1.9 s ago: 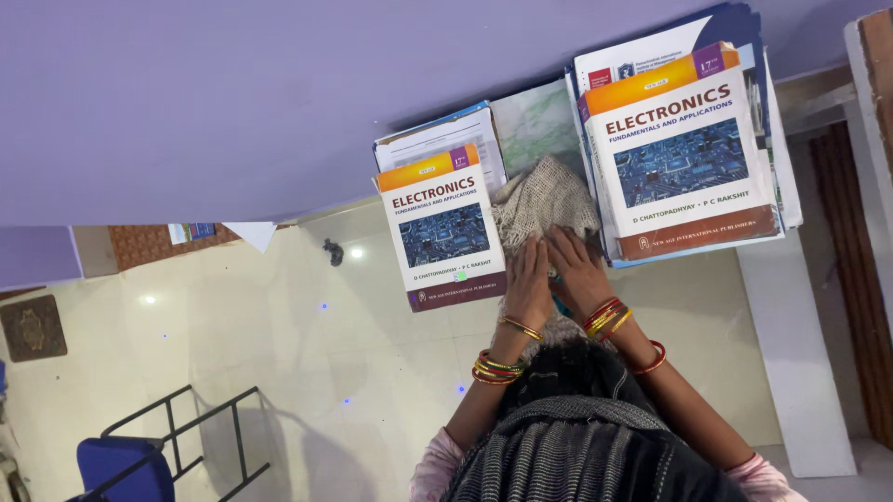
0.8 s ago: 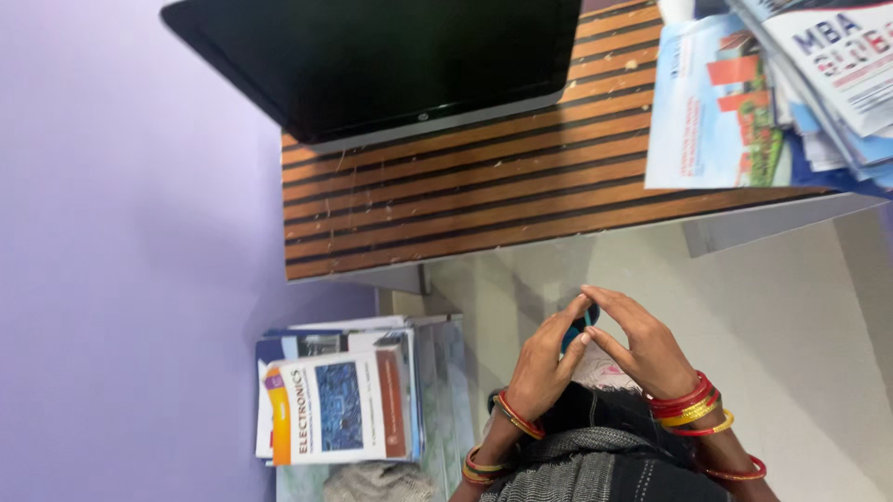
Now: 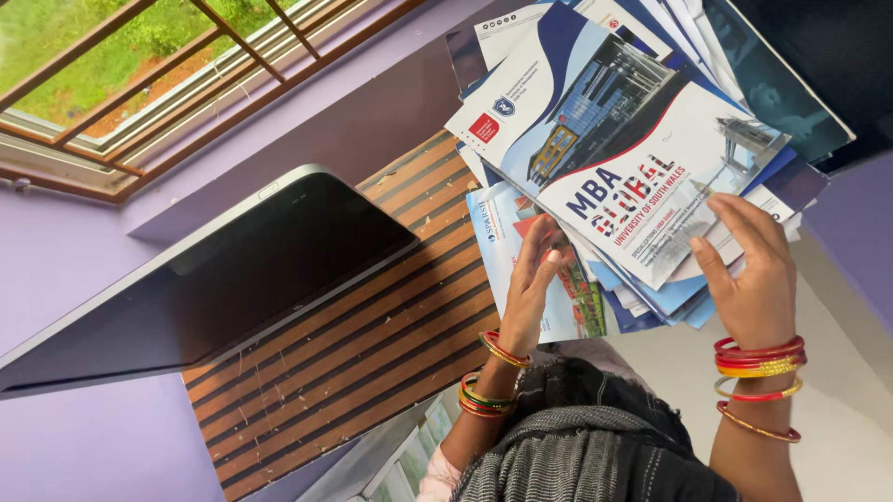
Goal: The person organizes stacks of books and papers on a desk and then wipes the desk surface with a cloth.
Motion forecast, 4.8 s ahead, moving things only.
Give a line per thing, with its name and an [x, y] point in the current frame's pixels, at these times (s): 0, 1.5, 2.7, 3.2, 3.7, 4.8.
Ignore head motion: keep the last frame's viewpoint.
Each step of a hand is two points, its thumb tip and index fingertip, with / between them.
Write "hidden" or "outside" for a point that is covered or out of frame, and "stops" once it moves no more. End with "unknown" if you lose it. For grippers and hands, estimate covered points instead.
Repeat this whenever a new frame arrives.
stack of MBA Global brochures: [621, 165] [624, 172] [494, 272] [348, 310] [416, 313] [383, 298]
left hand: [556, 253]/[547, 220] [611, 216]/[574, 199] [425, 425]/[394, 387] [296, 424]/[261, 409] [278, 380]/[264, 366] [288, 347]/[284, 326]
right hand: [692, 241]/[713, 209] [750, 192]/[779, 138] [599, 349]/[600, 294] [398, 364]/[404, 343] [413, 319]/[421, 287] [343, 326]/[341, 317]

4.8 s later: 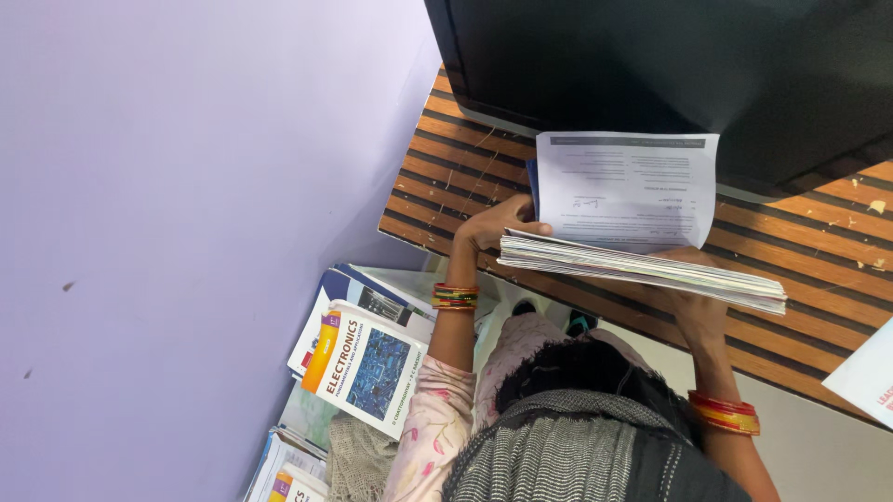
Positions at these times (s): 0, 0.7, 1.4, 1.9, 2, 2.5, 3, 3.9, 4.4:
stack of MBA Global brochures: [639, 271] [652, 240] [657, 242] [651, 227] [651, 251] [653, 217] [624, 198] [450, 196] [438, 179]
sheaf of white printed forms: [627, 192] [656, 207] [645, 213] [639, 200] hidden hidden hidden hidden hidden
left hand: [548, 229]/[538, 205] [518, 228]/[522, 217] [511, 212]/[535, 217] [521, 241]/[515, 208] [530, 238]/[527, 227] [514, 230]/[517, 209] [503, 231]/[508, 216] [375, 186]/[385, 199] [374, 182]/[376, 179]
right hand: [659, 274]/[665, 264] [658, 260]/[696, 216] [673, 257]/[681, 252] [660, 243]/[681, 226] [669, 249]/[677, 232] [666, 239]/[668, 238] [652, 230]/[649, 221] [490, 231]/[497, 225] [464, 224]/[472, 212]

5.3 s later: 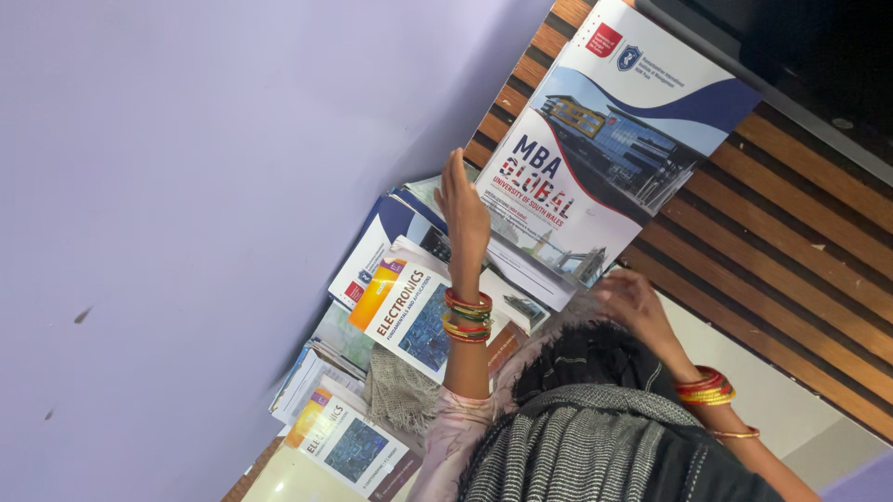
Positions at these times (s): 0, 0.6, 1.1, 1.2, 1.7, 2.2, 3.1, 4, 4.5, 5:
stack of MBA Global brochures: [607, 151] [615, 186] [615, 179] [610, 178] [609, 212] [615, 410] [693, 461] stops
sheaf of white printed forms: [523, 275] [530, 279] [552, 288] [554, 289] [553, 289] [562, 293] [752, 377] [642, 221] [644, 220] [654, 223]
left hand: [470, 186]/[456, 151] [507, 218]/[475, 186] [538, 253]/[503, 231] [528, 254]/[496, 235] [521, 244]/[521, 232] [513, 230]/[525, 216] [525, 274]/[523, 253] [556, 278]/[553, 248] [546, 261]/[552, 245] [538, 256]/[547, 243]
right hand: [612, 291]/[621, 264] [565, 289]/[568, 275] [569, 286]/[576, 272] [571, 287]/[576, 276] [565, 285]/[562, 280] [580, 311]/[575, 298] outside/[773, 484] [686, 321]/[692, 305] [694, 322]/[701, 322] [710, 336]/[718, 335]

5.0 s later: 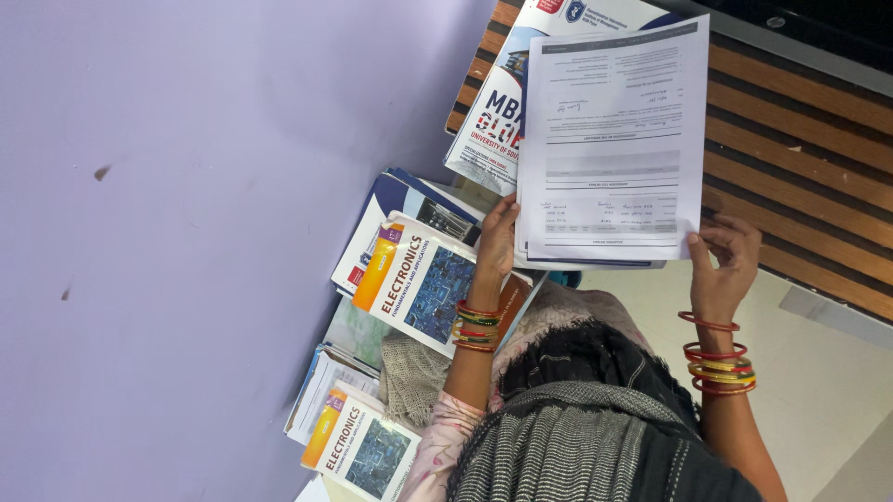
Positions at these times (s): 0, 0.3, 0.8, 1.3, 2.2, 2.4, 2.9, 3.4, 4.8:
sheaf of white printed forms: [614, 142] [613, 152] [608, 151] [739, 151] [793, 235] [802, 260] [839, 272] [875, 289] outside
left hand: [517, 206]/[524, 194] [516, 203]/[525, 194] [538, 197]/[533, 173] [594, 187]/[601, 174] [709, 203]/[712, 190] [721, 232]/[726, 214] [748, 252]/[759, 225] [798, 273]/[811, 241] outside
right hand: [692, 235]/[701, 233] [676, 252]/[681, 249] [667, 230]/[679, 208] [755, 232]/[771, 220] [831, 295]/[858, 283] [836, 317]/[862, 309] [867, 323]/outside [889, 342]/outside outside

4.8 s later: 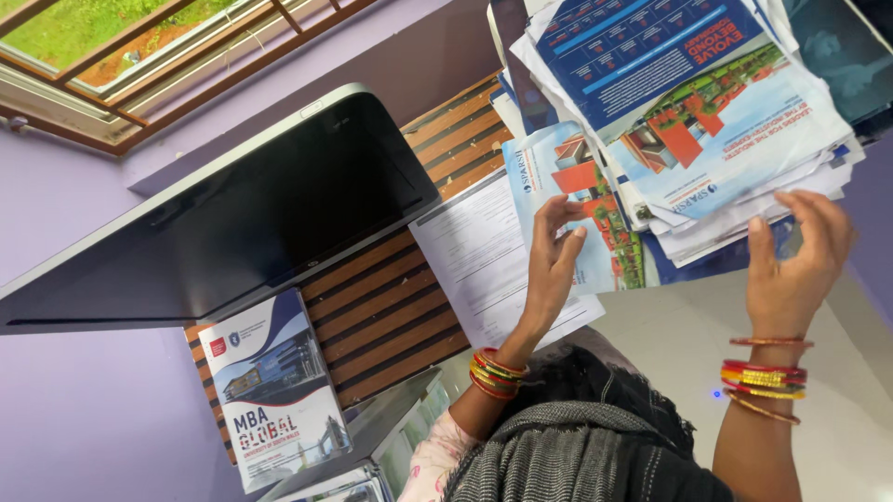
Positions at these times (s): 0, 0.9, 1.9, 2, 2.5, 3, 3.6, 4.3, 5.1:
blue Sparsh brochure: [586, 216] [586, 216] [723, 259] [743, 261] [759, 365] outside outside [706, 164] [703, 175]
messy stack of blue flyers and white papers: [684, 98] [684, 98] [693, 101] [689, 101] [699, 111] [772, 113] [772, 113] [772, 113] outside
left hand: [582, 233]/[567, 198] [638, 192]/[619, 173] [639, 187]/[617, 157] [636, 190]/[618, 164] [636, 197]/[615, 169] [726, 263]/[656, 165] [780, 223]/[765, 157] [602, 175]/[559, 154] [644, 184]/[613, 158]
right hand: [749, 222]/[777, 207] [811, 178]/[853, 133] [771, 259]/[751, 241] [772, 263]/[763, 246] [830, 341]/[835, 335] outside outside [792, 155]/[841, 88] [746, 152]/[798, 99]

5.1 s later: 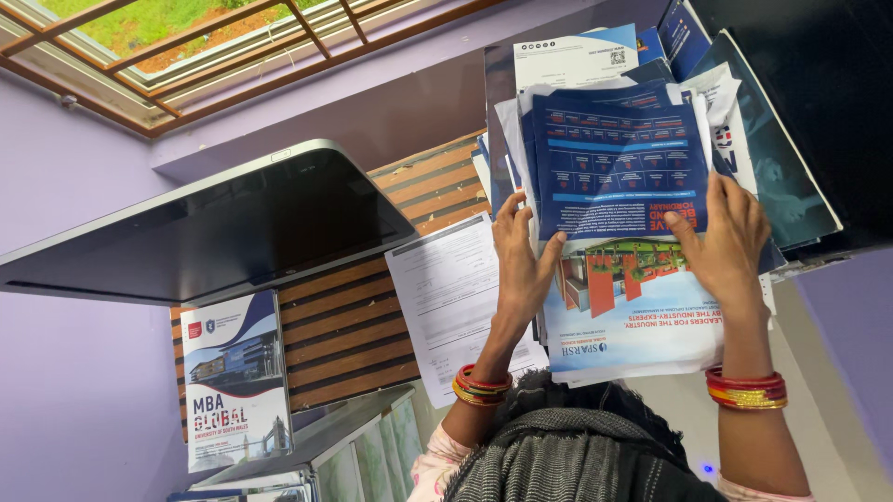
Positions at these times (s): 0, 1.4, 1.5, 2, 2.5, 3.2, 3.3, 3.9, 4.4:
blue Sparsh brochure: [628, 234] [562, 239] [570, 226] [586, 228] [587, 227] [501, 281] [475, 308] [423, 316] [428, 310]
messy stack of blue flyers and white papers: [614, 95] [513, 126] [528, 106] [565, 113] [561, 114] [336, 304] [323, 343] [326, 348] [311, 343]
left hand: [563, 235]/[538, 208] [490, 250]/[482, 229] [492, 247]/[483, 228] [506, 237]/[494, 217] [506, 235]/[494, 217] [394, 290]/[386, 262] [363, 311]/[354, 286] [351, 332]/[362, 327] [353, 334]/[337, 314]
right hand: [665, 218]/[714, 176] [616, 235]/[637, 210] [626, 215]/[651, 186] [641, 203]/[666, 183] [640, 201]/[656, 184] [552, 319]/[587, 297] [525, 328]/[547, 297] [452, 292]/[450, 283] [458, 302]/[480, 261]

